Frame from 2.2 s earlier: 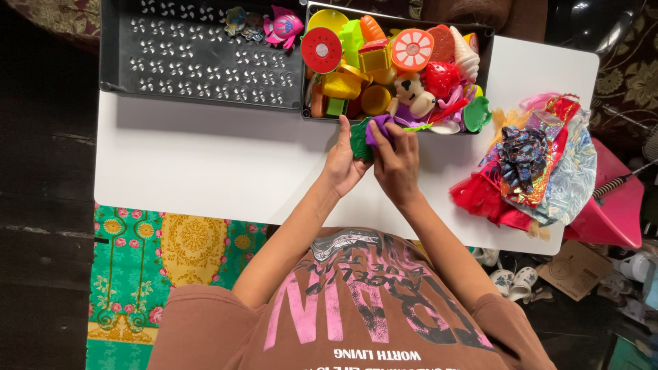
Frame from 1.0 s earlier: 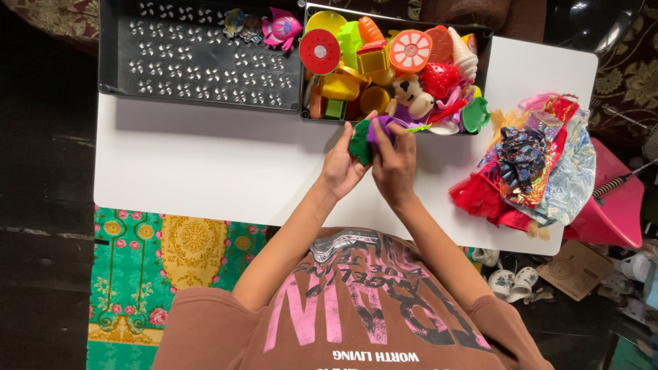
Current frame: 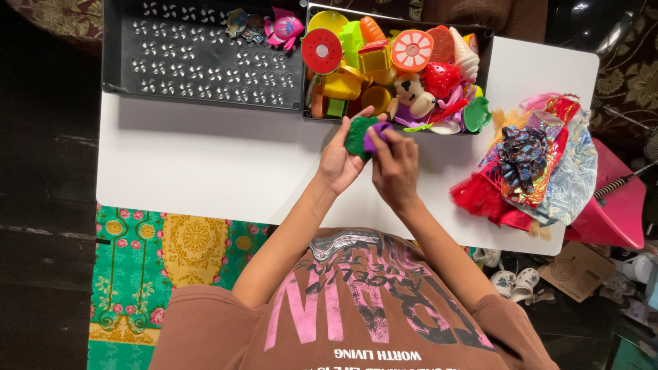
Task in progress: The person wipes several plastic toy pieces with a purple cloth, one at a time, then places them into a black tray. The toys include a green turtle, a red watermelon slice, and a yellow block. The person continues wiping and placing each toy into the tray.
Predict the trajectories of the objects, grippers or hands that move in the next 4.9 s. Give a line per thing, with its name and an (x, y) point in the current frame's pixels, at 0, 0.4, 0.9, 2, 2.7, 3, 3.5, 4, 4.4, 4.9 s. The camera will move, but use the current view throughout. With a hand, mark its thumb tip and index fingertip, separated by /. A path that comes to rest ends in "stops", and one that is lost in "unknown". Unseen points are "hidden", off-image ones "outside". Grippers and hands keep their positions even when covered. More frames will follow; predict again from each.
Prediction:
green leaf-shaped plastic toy: (359, 137) (360, 152) (360, 139) (365, 133) (365, 137) (358, 151) (361, 133) (359, 142) stops
purple cloth: (375, 136) (372, 137) (376, 139) (358, 149) (354, 158) (367, 141) (366, 140) (377, 131) (384, 129) (373, 130)
left hand: (343, 116)/(370, 108) (356, 128)/(382, 120) (347, 120)/(373, 110) (326, 111)/(374, 107) (318, 113)/(373, 113) (332, 117)/(381, 120) (334, 115)/(381, 116) (334, 114)/(378, 112) (345, 121)/(369, 113) (342, 118)/(378, 119)
right hand: (375, 152)/(372, 130) (374, 154)/(369, 132) (376, 155)/(370, 131) (363, 161)/(357, 138) (361, 171)/(350, 149) (370, 159)/(364, 134) (364, 158)/(360, 133) (374, 153)/(370, 127) (383, 148)/(378, 123) (373, 153)/(368, 126)

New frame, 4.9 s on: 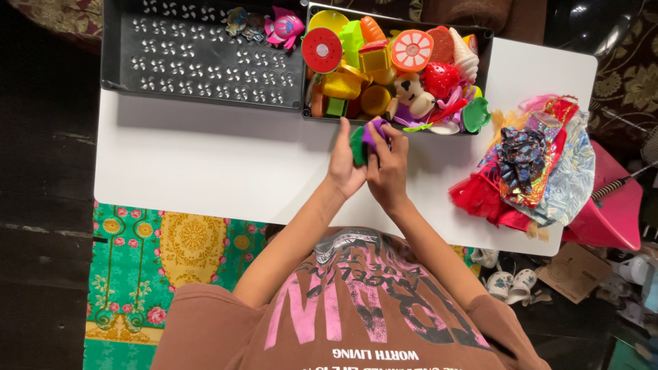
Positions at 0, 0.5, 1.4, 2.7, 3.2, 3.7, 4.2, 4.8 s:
green leaf-shaped plastic toy: (358, 146) (355, 140) (365, 147) (388, 150) (385, 136) (379, 124) (389, 138) (353, 132)
purple cloth: (373, 132) (371, 140) (379, 167) (400, 152) (393, 155) (368, 137) (404, 150) (383, 156)
left hand: (342, 119)/(378, 121) (337, 117)/(376, 113) (369, 127)/(356, 146) (383, 148)/(383, 153) (377, 142)/(372, 153) (363, 135)/(374, 136) (374, 139)/(380, 143) (342, 123)/(340, 127)
right hand: (373, 154)/(368, 127) (369, 157)/(364, 132) (392, 139)/(375, 136) (413, 129)/(398, 139) (416, 127)/(390, 136) (374, 146)/(374, 126) (416, 113)/(393, 117) (374, 155)/(385, 151)

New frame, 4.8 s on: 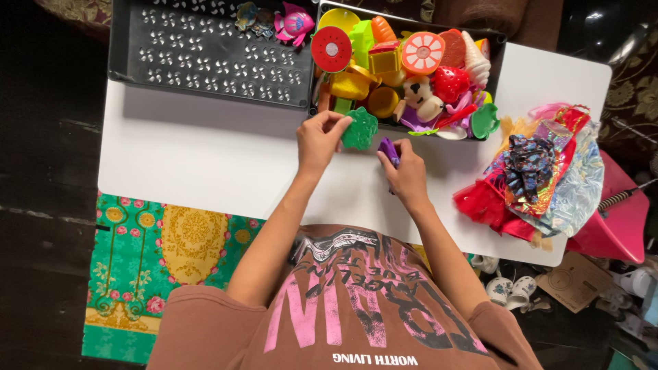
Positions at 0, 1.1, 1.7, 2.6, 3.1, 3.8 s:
green leaf-shaped plastic toy: (359, 128) (220, 55) (223, 40) (187, 27) stops
purple cloth: (389, 153) (382, 170) (382, 170) (382, 170) (382, 170) (362, 154)
red textured toy disc: hidden hidden hidden hidden (358, 115) (331, 140)
left hand: (348, 119)/(346, 123) (206, 55)/(198, 38) (210, 43)/(206, 32) (331, 126)/(330, 103) (335, 127)/(330, 104) (317, 142)/(324, 135)
right hand: (379, 153)/(391, 148) (238, 59)/(236, 50) (239, 51)/(236, 34) (349, 121)/(351, 113) (372, 111)/(380, 109) (357, 173)/(361, 154)

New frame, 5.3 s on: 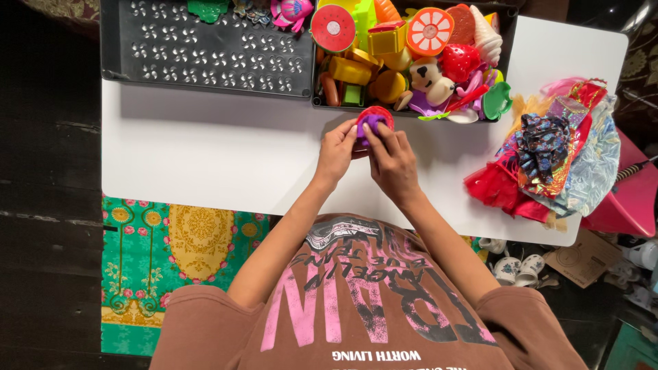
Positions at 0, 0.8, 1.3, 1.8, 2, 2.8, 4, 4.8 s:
purple cloth: (370, 128) (375, 116) (367, 120) (376, 118) (371, 114) (366, 121) (377, 115) (380, 119)
right hand: (374, 146)/(367, 122) (375, 141)/(371, 116) (371, 139)/(368, 113) (376, 137)/(372, 113) (374, 139)/(369, 113) (370, 142)/(366, 116) (376, 136)/(374, 111) (378, 138)/(378, 113)

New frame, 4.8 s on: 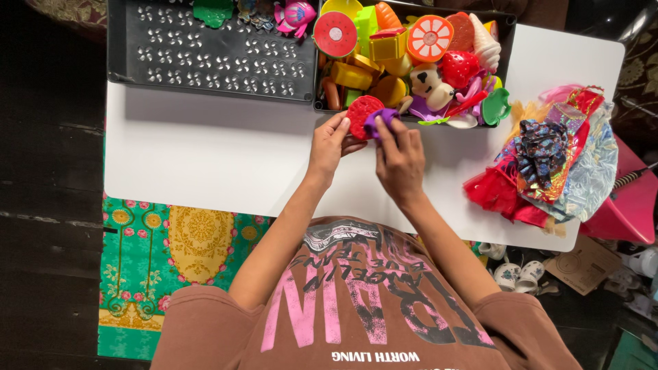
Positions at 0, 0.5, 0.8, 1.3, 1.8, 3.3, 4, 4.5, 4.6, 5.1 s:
purple cloth: (379, 122) (375, 126) (364, 132) (395, 121) (359, 132) (364, 124) (372, 121) (362, 124) (353, 139) (358, 143)
red textured toy disc: (364, 117) (366, 116) (362, 117) (373, 132) (346, 126) (357, 140) (354, 129) (354, 140) (360, 127) (355, 126)
left hand: (345, 120)/(359, 113) (346, 120)/(359, 115) (342, 120)/(356, 116) (355, 129)/(367, 124) (329, 104)/(357, 102) (343, 110)/(377, 103) (334, 109)/(365, 98) (339, 113)/(372, 103) (335, 114)/(368, 103) (338, 118)/(365, 100)
right hand: (378, 141)/(378, 116) (374, 144)/(369, 122) (364, 150)/(358, 128) (394, 123)/(386, 118) (359, 151)/(356, 128) (368, 146)/(362, 121) (372, 142)/(366, 119) (367, 146)/(360, 122) (358, 158)/(350, 137) (364, 157)/(352, 138)

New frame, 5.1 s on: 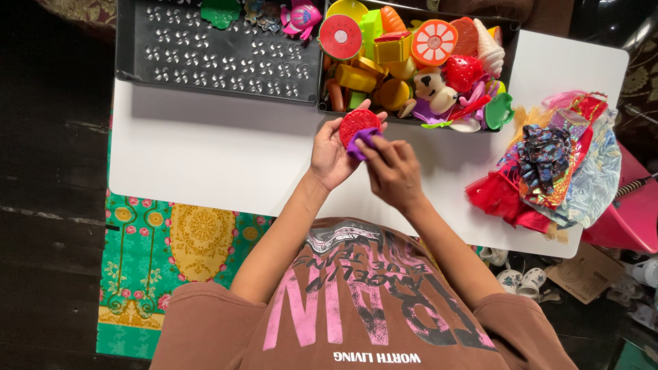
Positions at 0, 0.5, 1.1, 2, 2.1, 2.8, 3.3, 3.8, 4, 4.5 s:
purple cloth: (362, 144) (365, 139) (361, 138) (379, 120) (378, 125) (379, 120) (375, 132) (359, 140) (379, 118) (392, 115)
red textured toy disc: (359, 127) (364, 129) (361, 127) (365, 133) (362, 126) (365, 135) (360, 127) (365, 125) (364, 131) (372, 133)
left hand: (343, 119)/(369, 102) (347, 123)/(375, 104) (346, 123)/(370, 105) (347, 111)/(376, 111) (340, 108)/(374, 106) (345, 114)/(378, 112) (338, 113)/(374, 112) (340, 115)/(377, 114) (344, 118)/(373, 113) (348, 122)/(371, 119)
right hand: (367, 158)/(356, 139) (370, 158)/(358, 138) (368, 157)/(357, 134) (377, 144)/(375, 117) (378, 145)/(375, 121) (380, 142)/(374, 119) (375, 151)/(372, 127) (363, 158)/(357, 136) (379, 140)/(375, 116) (397, 128)/(395, 112)

